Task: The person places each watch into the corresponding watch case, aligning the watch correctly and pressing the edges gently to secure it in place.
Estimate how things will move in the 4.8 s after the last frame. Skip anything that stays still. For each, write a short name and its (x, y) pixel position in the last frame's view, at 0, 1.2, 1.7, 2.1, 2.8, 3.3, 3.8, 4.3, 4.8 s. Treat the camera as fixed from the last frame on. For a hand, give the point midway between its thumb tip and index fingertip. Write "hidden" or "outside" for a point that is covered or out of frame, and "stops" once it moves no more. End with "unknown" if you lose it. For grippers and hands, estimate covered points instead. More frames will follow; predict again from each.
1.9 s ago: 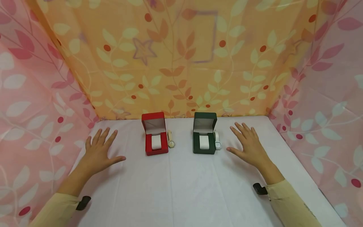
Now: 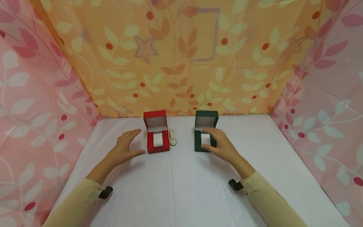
left hand: (142, 142) (151, 140) (153, 139) stops
right hand: (201, 139) (184, 137) (178, 136) (176, 137) (174, 140) (173, 141) (172, 142) (174, 140) (176, 138)

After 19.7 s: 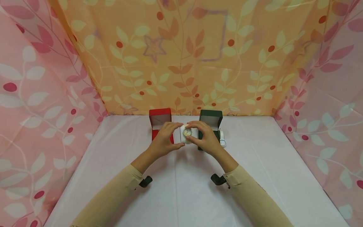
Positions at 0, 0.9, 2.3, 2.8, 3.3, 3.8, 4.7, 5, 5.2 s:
round gold watch with cream strap: (187, 132) (186, 133) (183, 135) (178, 133) (168, 131) (163, 130) (162, 132) stops
white watch cushion: (185, 134) (184, 134) (182, 135) (177, 134) (168, 133) (162, 132) stops
left hand: (183, 136) (182, 135) (179, 136) (173, 135) (164, 134) (158, 133) stops
right hand: (185, 134) (184, 135) (186, 136) (181, 134) (171, 133) (165, 131) (164, 132) stops

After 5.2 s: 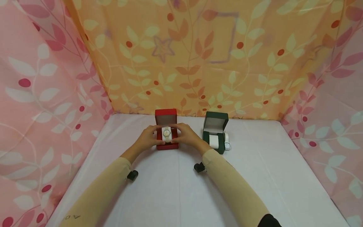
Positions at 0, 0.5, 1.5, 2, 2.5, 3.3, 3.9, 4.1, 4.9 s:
left hand: (163, 136) (163, 135) (163, 137) (163, 137) (163, 137) (161, 136) (156, 134) (155, 134) (152, 126)
right hand: (169, 134) (169, 134) (169, 136) (169, 136) (169, 137) (173, 135) (178, 133) (179, 131) (179, 123)

